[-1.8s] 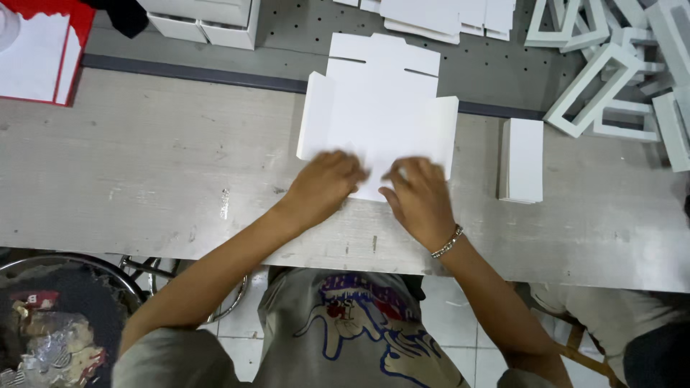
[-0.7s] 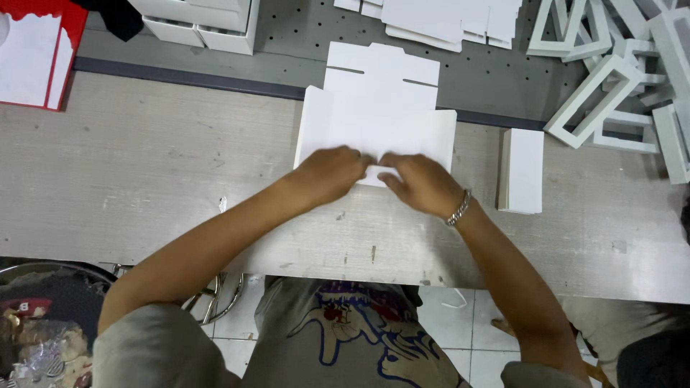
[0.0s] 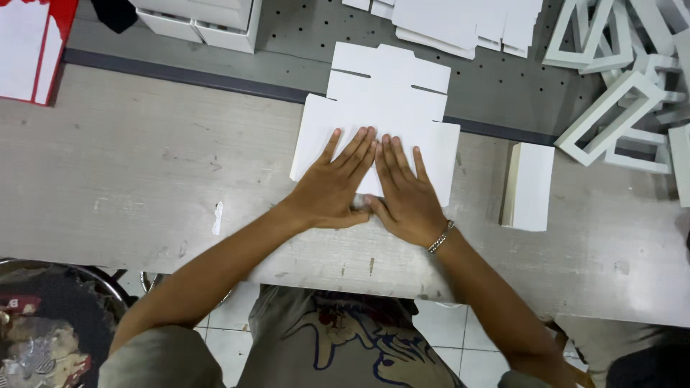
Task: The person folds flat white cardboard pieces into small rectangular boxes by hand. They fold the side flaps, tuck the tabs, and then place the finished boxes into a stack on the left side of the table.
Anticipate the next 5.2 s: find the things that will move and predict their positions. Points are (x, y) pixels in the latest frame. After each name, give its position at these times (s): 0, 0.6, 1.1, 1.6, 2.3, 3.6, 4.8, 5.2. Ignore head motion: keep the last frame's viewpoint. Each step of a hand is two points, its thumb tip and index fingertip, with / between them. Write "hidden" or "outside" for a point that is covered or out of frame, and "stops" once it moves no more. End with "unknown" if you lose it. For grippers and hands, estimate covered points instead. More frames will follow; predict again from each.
white cardboard box blank: (376, 148) (393, 172) (370, 187) (368, 185) (374, 187) (368, 233) (337, 170) (338, 168)
left hand: (369, 207)/(378, 144) (356, 207)/(357, 206) (300, 208)/(317, 200) (297, 208)/(303, 210) (308, 195)/(298, 162) (305, 189)/(308, 194) (396, 245)/(388, 217) (377, 224)/(383, 201)
right hand: (366, 197)/(374, 150) (418, 219)/(406, 183) (335, 231)/(324, 203) (328, 226)/(323, 203) (323, 196)/(339, 168) (364, 145)/(353, 123) (401, 226)/(391, 206) (401, 215)/(391, 203)

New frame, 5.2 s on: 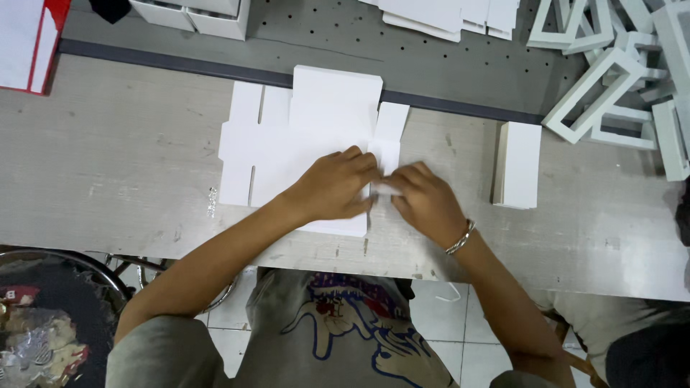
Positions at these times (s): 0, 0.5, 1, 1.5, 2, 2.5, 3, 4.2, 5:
white cardboard box blank: (331, 149) (328, 154) (328, 155) (333, 136) (345, 137) (349, 175) (349, 161) (359, 150) (366, 129)
left hand: (370, 200)/(375, 179) (373, 168)/(384, 130) (377, 169)/(376, 129) (290, 88)/(278, 65) (339, 265)/(346, 196) (332, 281)/(351, 242) (311, 216)/(327, 195) (337, 183)/(334, 127) (339, 185)/(348, 159)
right hand: (394, 194)/(384, 182) (390, 165)/(398, 125) (385, 165)/(388, 129) (436, 125)/(464, 89) (358, 243)/(352, 194) (357, 281)/(352, 232) (386, 212)/(376, 189) (368, 184)/(389, 131) (378, 187)/(389, 158)

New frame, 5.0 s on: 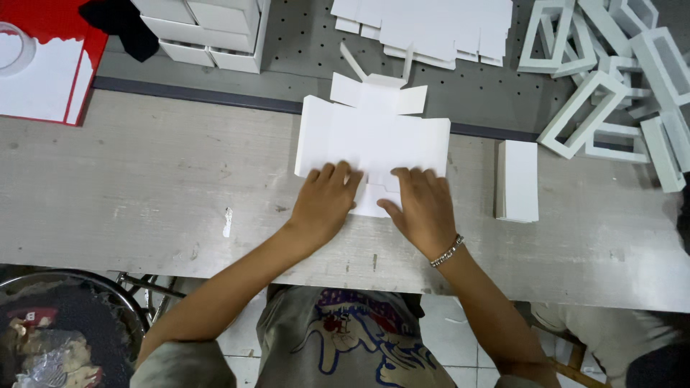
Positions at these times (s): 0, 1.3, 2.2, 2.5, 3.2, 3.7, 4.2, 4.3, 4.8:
white cardboard box blank: (372, 149) (375, 146) (373, 147) (351, 178) (363, 161) (359, 173) stops
left hand: (347, 201)/(356, 177) (359, 181)/(363, 173) (354, 190)/(367, 179) (360, 256)/(384, 238) (399, 226)/(404, 207) (394, 201)/(400, 192) (396, 193)/(401, 177) (398, 192)/(407, 152) (404, 238)/(408, 183)
right hand: (384, 203)/(394, 175) (387, 184)/(385, 176) (388, 193)/(390, 184) (395, 210)/(392, 215) (408, 222)/(404, 210) (418, 214)/(412, 195) (416, 195)/(433, 167) (413, 195)/(437, 170) (399, 225)/(404, 191)

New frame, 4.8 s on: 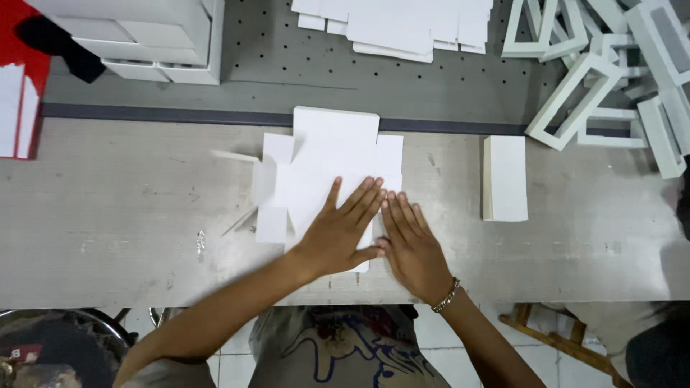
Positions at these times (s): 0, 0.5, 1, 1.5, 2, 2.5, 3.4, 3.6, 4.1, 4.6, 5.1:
white cardboard box blank: (332, 185) (329, 181) (353, 153) (347, 159) (358, 166) (361, 160) (363, 160) (363, 159) (361, 165) (332, 187) (327, 184)
left hand: (384, 253)/(384, 194) (360, 252)/(381, 220) (304, 219)/(316, 198) (316, 245)/(309, 207) (289, 202)/(310, 189) (314, 201)/(312, 196) (307, 188)/(300, 192) (302, 181)/(288, 164) (316, 201)/(295, 174) (274, 211)/(282, 204) (296, 204)/(311, 200)
right hand: (378, 239)/(380, 204) (413, 217)/(409, 197) (424, 177)/(428, 175) (397, 208)/(401, 209) (396, 245)/(404, 278) (340, 225)/(323, 197) (324, 184)/(334, 188) (320, 179)/(331, 152) (329, 198)/(336, 174) (443, 208)/(451, 188) (393, 233)/(374, 214)

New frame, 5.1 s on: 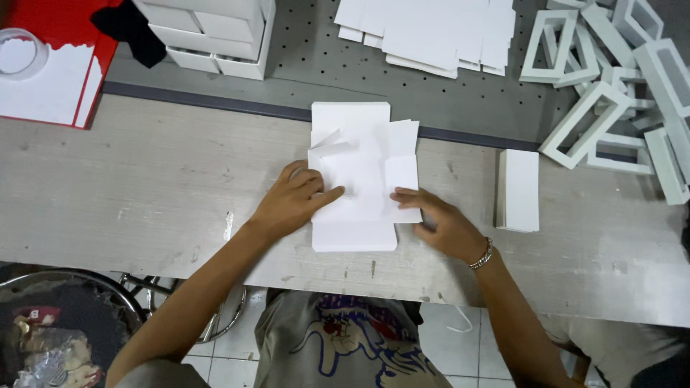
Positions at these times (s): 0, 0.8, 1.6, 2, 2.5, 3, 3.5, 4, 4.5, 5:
white cardboard box blank: (356, 176) (357, 171) (354, 169) (353, 169) (354, 171) (356, 171) (356, 165) (356, 159) (360, 161) (366, 167)
left hand: (325, 192)/(339, 189) (344, 187)/(335, 188) (340, 186)/(345, 188) (344, 188)/(341, 189) (336, 189)/(341, 192) (306, 207)/(344, 188) (319, 194)/(351, 182) (319, 194)/(330, 168) (330, 187)/(328, 181) (339, 189)/(337, 192)
right hand: (413, 227)/(398, 207) (370, 192)/(372, 192) (369, 193)/(366, 194) (367, 196)/(362, 192) (370, 204)/(365, 190) (378, 227)/(366, 190) (381, 203)/(367, 187) (377, 184)/(381, 179) (383, 206)/(385, 181) (376, 201)/(385, 197)

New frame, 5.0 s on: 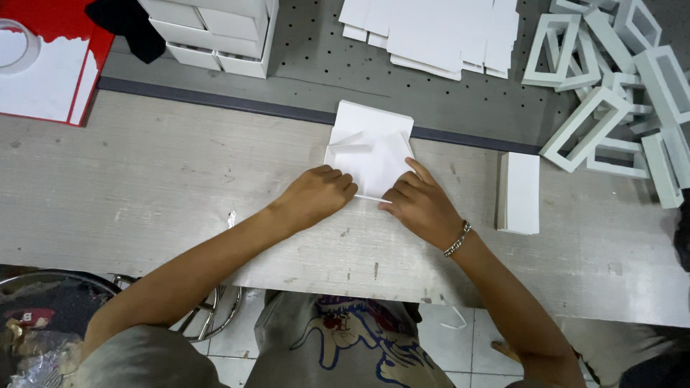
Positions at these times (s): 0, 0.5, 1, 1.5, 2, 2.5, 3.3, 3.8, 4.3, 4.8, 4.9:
white cardboard box blank: (370, 169) (370, 183) (374, 186) (373, 181) (370, 179) (374, 182) (372, 186) (367, 186) (372, 181) (384, 188) (394, 191)
left hand: (342, 191)/(341, 194) (368, 221)/(371, 212) (371, 227)/(373, 226) (375, 225)/(371, 208) (369, 224)/(366, 211) (350, 237)/(346, 218) (346, 223)/(348, 222) (353, 264)/(356, 235) (370, 259)/(364, 230) (357, 224)/(382, 200) (387, 264)/(400, 226)
right hand: (379, 203)/(389, 200) (374, 223)/(384, 220) (396, 219)/(392, 214) (401, 229)/(388, 225) (369, 231)/(379, 221) (354, 233)/(358, 226) (364, 237)/(367, 229) (364, 237)/(367, 228) (362, 240)/(371, 232) (400, 232)/(400, 228) (391, 247)/(390, 238)

